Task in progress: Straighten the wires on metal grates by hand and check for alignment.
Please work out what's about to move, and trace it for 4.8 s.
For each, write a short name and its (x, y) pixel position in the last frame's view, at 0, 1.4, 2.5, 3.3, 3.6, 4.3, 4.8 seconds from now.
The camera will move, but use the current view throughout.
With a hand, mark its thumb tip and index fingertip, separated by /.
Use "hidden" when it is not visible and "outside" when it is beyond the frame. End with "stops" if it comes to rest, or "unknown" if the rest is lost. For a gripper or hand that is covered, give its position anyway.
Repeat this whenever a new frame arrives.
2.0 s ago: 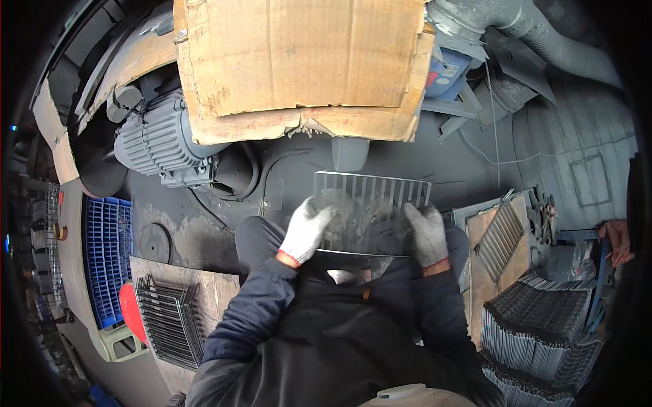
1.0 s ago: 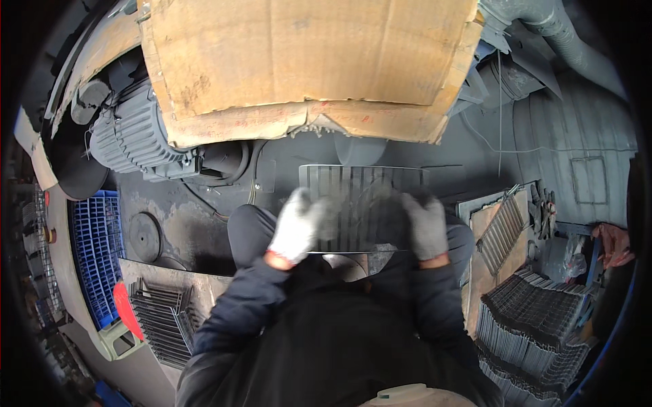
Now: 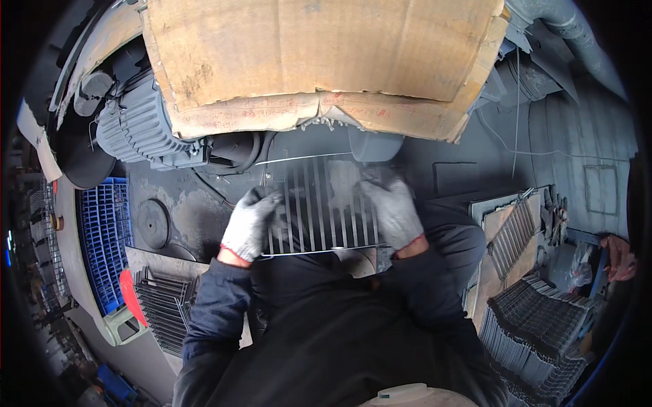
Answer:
metal wire grate: (319, 205) (396, 240) (380, 205) (349, 204) (396, 208) (303, 255) (336, 269)
left hand: (283, 192)/(285, 194) (321, 250)/(289, 216) (344, 191)/(336, 189) (316, 189)/(314, 189) (367, 184)/(364, 180) (267, 255)/(261, 241) (287, 261)/(279, 254)
right hand: (370, 182)/(368, 173) (437, 244)/(438, 227) (418, 195)/(416, 185) (404, 193)/(399, 185) (449, 201)/(443, 192) (353, 233)/(352, 219) (381, 245)/(381, 234)

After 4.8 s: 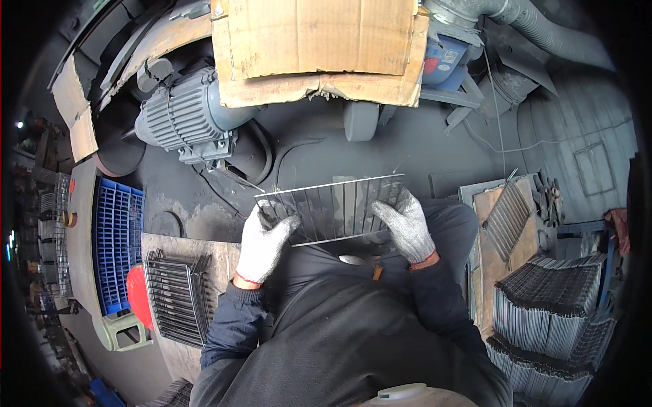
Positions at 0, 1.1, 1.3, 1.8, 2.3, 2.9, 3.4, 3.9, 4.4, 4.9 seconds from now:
metal wire grate: (334, 211) (402, 195) (489, 187) (513, 220) (511, 216) stops
metal wire grate: (174, 297) (174, 297) (174, 297) (174, 297) (174, 297) (168, 296) (162, 308) (297, 210) (376, 184) (385, 188)
left hand: (293, 220)/(287, 214) (353, 191)/(351, 188) (343, 205)/(342, 202) (170, 237)/(169, 230) (145, 287)/(143, 291) (134, 296)/(133, 295) (127, 298)/(128, 298) (256, 195)/(233, 176) (343, 171)/(338, 171) (348, 176)/(342, 177)
right hand: (374, 205)/(373, 195) (444, 189)/(443, 179) (521, 215)/(525, 206) (508, 242)/(511, 224) (493, 234)/(500, 226) (502, 225)/(518, 217) (404, 179)/(413, 155) (331, 190)/(333, 186) (411, 168)/(408, 161) (415, 168)/(413, 165)

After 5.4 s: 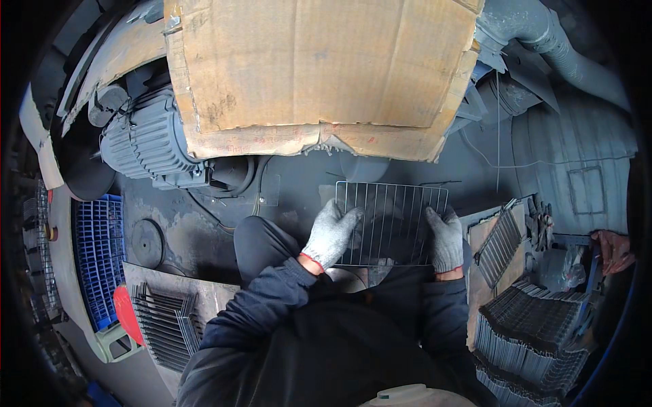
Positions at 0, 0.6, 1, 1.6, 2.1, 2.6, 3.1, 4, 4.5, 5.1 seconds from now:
metal wire grate: (389, 225) (386, 226) (384, 224) (343, 235) (367, 213) (320, 211) (358, 234) (379, 217) (384, 221) (385, 223)
left hand: (353, 211)/(346, 207) (352, 207)/(349, 202) (351, 203)/(350, 200) (305, 248)/(297, 241) (335, 217)/(325, 208) (293, 214)/(286, 208) (339, 245)/(337, 234) (351, 213)/(343, 206) stops
right hand: (424, 207)/(421, 200) (426, 217)/(422, 207) (428, 209)/(423, 203) (391, 243)/(395, 230) (409, 209)/(413, 199) (355, 189)/(358, 184) (373, 247)/(378, 233) (421, 210)/(424, 198) stops

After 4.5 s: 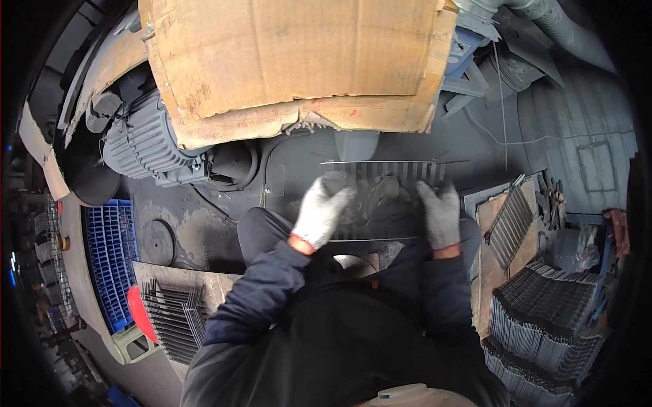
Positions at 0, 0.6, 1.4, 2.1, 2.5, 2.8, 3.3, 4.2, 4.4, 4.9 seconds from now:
metal wire grate: (386, 201) (382, 202) (329, 203) (349, 200) (316, 201) (399, 202) (261, 239) (519, 234) (515, 228) (514, 228)
left hand: (348, 190)/(342, 187) (351, 192)/(345, 188) (308, 194)/(303, 194) (325, 187)/(321, 183) (282, 190)/(288, 188) (364, 180)/(366, 176) (221, 240)/(220, 238) (143, 315)/(138, 312) (141, 310)/(139, 308) (136, 331)/(132, 327)
right hand: (418, 183)/(420, 174) (421, 183)/(423, 177) (374, 181)/(377, 170) (394, 185)/(392, 173) (362, 189)/(358, 180) (441, 196)/(440, 179) (303, 225)/(298, 205) (522, 255)/(530, 239) (514, 250)/(518, 232) (488, 246)/(503, 236)

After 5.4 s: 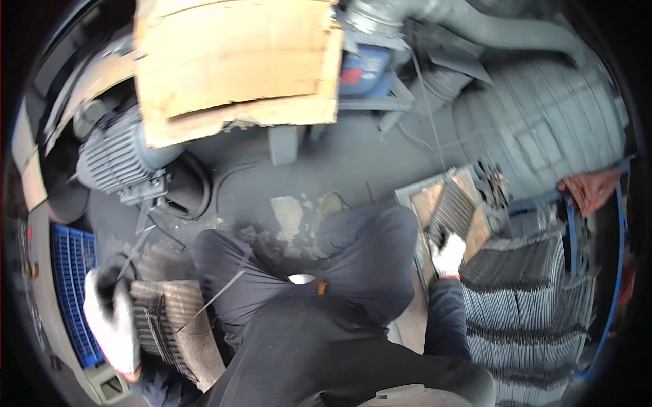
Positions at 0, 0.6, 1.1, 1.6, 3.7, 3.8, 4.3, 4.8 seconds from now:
metal wire grate: (178, 275) (281, 229) (311, 207) (324, 209) (305, 207) (339, 206) (290, 220) (304, 196)
left hand: (112, 286)/(107, 277) (247, 211)/(237, 183) (275, 193)/(267, 194) (284, 193)/(274, 190) (265, 189)/(267, 191) (296, 187)/(296, 187) (265, 227)/(254, 208) (259, 216)/(249, 206)
right hand: (432, 241)/(443, 226) (306, 212)/(306, 199) (337, 175)/(334, 174) (344, 178)/(340, 173) (341, 179)/(335, 176) (373, 172)/(368, 170) (304, 218)/(309, 184) (340, 215)/(347, 195)

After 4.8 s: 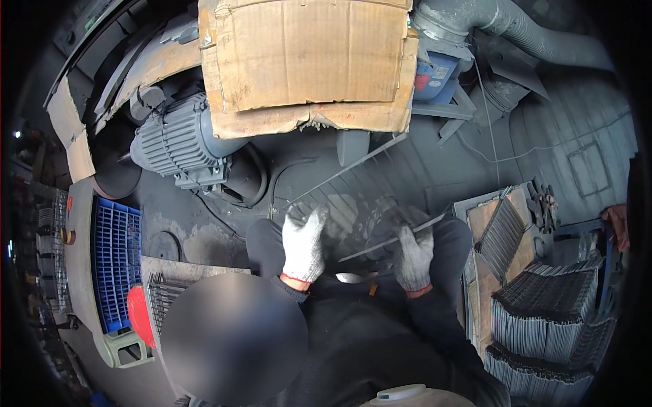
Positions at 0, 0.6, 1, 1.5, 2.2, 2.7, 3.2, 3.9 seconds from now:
metal wire grate: (367, 198) (370, 204) (381, 206) (379, 207) (373, 207) (388, 209) (269, 232) (327, 209)
left hand: (324, 215)/(314, 203) (343, 186)/(337, 182) (353, 187)/(347, 185) (350, 187)/(346, 186) (340, 184)/(340, 184) (354, 184)/(356, 182) (233, 235)/(231, 225) (291, 212)/(284, 206)
right hand: (403, 223)/(411, 205) (404, 187)/(405, 179) (412, 188)/(413, 182) (412, 186)/(412, 183) (411, 202)/(408, 192) (424, 208)/(423, 200) (309, 228)/(308, 215) (366, 201)/(368, 192)

